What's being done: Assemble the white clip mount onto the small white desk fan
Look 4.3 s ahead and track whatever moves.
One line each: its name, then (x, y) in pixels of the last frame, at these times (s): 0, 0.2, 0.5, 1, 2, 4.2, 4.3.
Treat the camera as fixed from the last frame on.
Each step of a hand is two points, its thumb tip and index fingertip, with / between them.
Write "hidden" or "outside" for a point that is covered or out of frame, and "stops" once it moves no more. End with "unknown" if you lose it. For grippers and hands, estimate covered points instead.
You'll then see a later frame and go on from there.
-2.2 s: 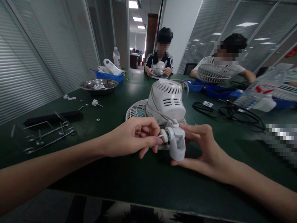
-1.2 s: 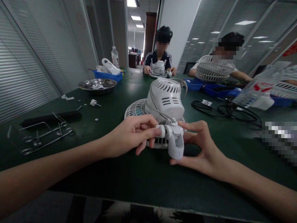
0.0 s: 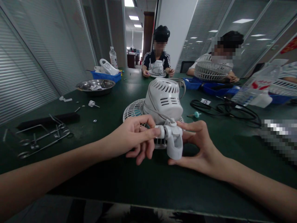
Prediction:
small white desk fan: (161, 105) (161, 105) (160, 106) (160, 106) (164, 108) (162, 117) (162, 117)
white clip mount bracket: (174, 143) (174, 143) (178, 146) (175, 146) (170, 145) (130, 115) (130, 116)
left hand: (163, 131)/(155, 136) (161, 130)/(154, 136) (157, 139)/(155, 139) (159, 137)/(151, 149) (150, 128)/(160, 113) (129, 93)/(135, 109) (129, 94)/(135, 107)
right hand: (171, 164)/(176, 127) (172, 166)/(178, 128) (183, 177)/(175, 127) (179, 178)/(173, 126) (199, 112)/(196, 111) unknown

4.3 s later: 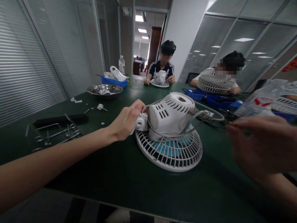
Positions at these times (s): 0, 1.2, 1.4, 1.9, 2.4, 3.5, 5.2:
small white desk fan: (170, 126) (170, 147) (172, 142) (175, 142) (176, 123) (174, 122) (180, 124)
white clip mount bracket: (142, 122) (141, 133) (144, 134) (147, 129) (145, 118) (146, 110) hidden
left hand: (142, 103)/(145, 114) (143, 112)/(149, 113) (151, 127)/(153, 118) (153, 131)/(154, 118) (147, 118)/(152, 114) (143, 113)/(145, 102) (147, 129)/(156, 135)

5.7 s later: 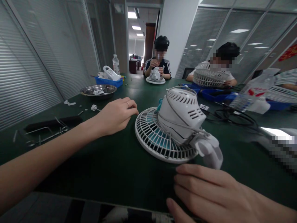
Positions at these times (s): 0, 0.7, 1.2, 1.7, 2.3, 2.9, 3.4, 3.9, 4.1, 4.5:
small white desk fan: (175, 123) (172, 120) (171, 122) (171, 122) (168, 124) (172, 120) (172, 120) (172, 122) (173, 121) (176, 122)
white clip mount bracket: (210, 151) (193, 160) (160, 153) (159, 153) (160, 145) (166, 151) (166, 150) (164, 150) (165, 149) (167, 150)
white knob bolt: hidden (179, 149) (151, 139) (151, 139) (152, 133) (158, 137) (158, 137) (156, 138) (157, 137) (159, 137)
left hand: (130, 113)/(136, 115) (150, 143)/(165, 136) (147, 135)/(154, 125) (147, 132)/(154, 128) (149, 127)/(154, 125) (149, 131)/(158, 127) (148, 133)/(158, 127) (151, 127)/(165, 109) (150, 132)/(184, 117) (165, 143)/(190, 118)
right hand: (185, 200)/(167, 200) (192, 130)/(179, 110) (185, 141)/(174, 117) (182, 137)/(171, 118) (171, 137)/(149, 118) (168, 154)/(150, 115) (164, 148)/(154, 118) (162, 149)/(154, 116) (164, 146)/(157, 124) (164, 145)/(162, 124)

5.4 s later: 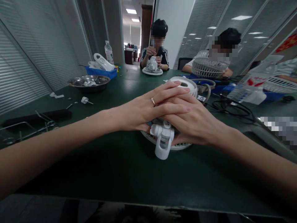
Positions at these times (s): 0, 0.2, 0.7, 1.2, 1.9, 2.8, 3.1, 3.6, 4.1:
small white desk fan: (174, 110) (173, 108) (173, 104) stops
white clip mount bracket: (164, 142) (164, 141) (170, 144) (167, 141) (156, 134) (155, 132) (150, 130) (148, 124) (144, 114)
white knob bolt: (155, 130) (155, 128) (159, 130) (158, 125) hidden (148, 118) (144, 117) (142, 115) hidden
left hand: (157, 129)/(189, 112) (160, 128)/(185, 110) (145, 125)/(193, 113) (155, 124)/(156, 121) (157, 116)/(150, 133) (151, 121)/(153, 117) (142, 120)/(150, 118) (152, 124)/(146, 116) (147, 118)/(140, 105)
right hand: (159, 132)/(157, 116) (158, 133)/(157, 115) (171, 135)/(162, 123) (176, 135)/(176, 132) (182, 137)/(171, 132) (178, 140)/(167, 127) (175, 140)/(161, 126) (172, 141)/(158, 125) (167, 147)/(155, 135)

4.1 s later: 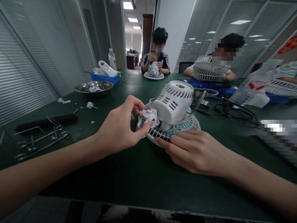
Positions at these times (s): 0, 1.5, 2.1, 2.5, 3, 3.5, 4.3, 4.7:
white clip mount bracket: (147, 120) (139, 111) (139, 111) (141, 114) (146, 124) (147, 127) (151, 132) (153, 136)
small metal nut: hidden (141, 111) (145, 116) (148, 119) (152, 125) (154, 127) hidden hidden
left hand: (150, 123)/(143, 111) (144, 112)/(139, 101) (144, 112)/(142, 103) (147, 117)/(143, 107) (151, 127)/(146, 119) (153, 132)/(146, 126) (156, 132)/(150, 128) (156, 136)/(151, 133)
right hand: (170, 152)/(158, 140) (164, 161)/(157, 155) (164, 161)/(157, 154) (167, 160)/(159, 153) (169, 146)/(158, 140) (170, 147)/(160, 141) (171, 147)/(158, 140) (173, 150)/(162, 143)

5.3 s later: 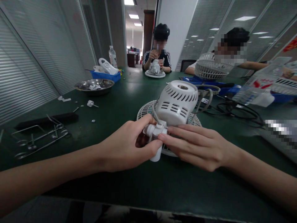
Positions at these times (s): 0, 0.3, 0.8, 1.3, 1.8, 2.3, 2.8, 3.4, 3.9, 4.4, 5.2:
white clip mount bracket: (157, 142) (156, 146) (157, 148) (163, 147) (169, 150) (170, 152) (167, 153) (165, 149) (167, 152) stops
white knob bolt: (149, 130) (150, 132) (152, 130) (156, 132) (161, 134) (159, 135) (158, 134) (157, 134) (159, 137) (161, 137) (157, 136)
left hand: (162, 141)/(156, 137) (161, 139)/(158, 140) (160, 129)/(155, 140) (158, 125)/(157, 135) (155, 135)/(162, 130) (158, 141)/(160, 138) (150, 146)/(164, 145) (152, 128)/(157, 128) (159, 140)/(162, 134) (161, 139)/(162, 137) (157, 129)/(161, 133)
right hand: (179, 149)/(167, 146) (179, 148)/(165, 143) (182, 147)/(171, 144) (175, 141)/(172, 134) (178, 141)/(178, 133) (179, 142)/(179, 135) (178, 143)/(176, 135) (181, 146)/(174, 136) (183, 144)/(174, 138) (182, 142)/(174, 139) (182, 143)/(178, 142)

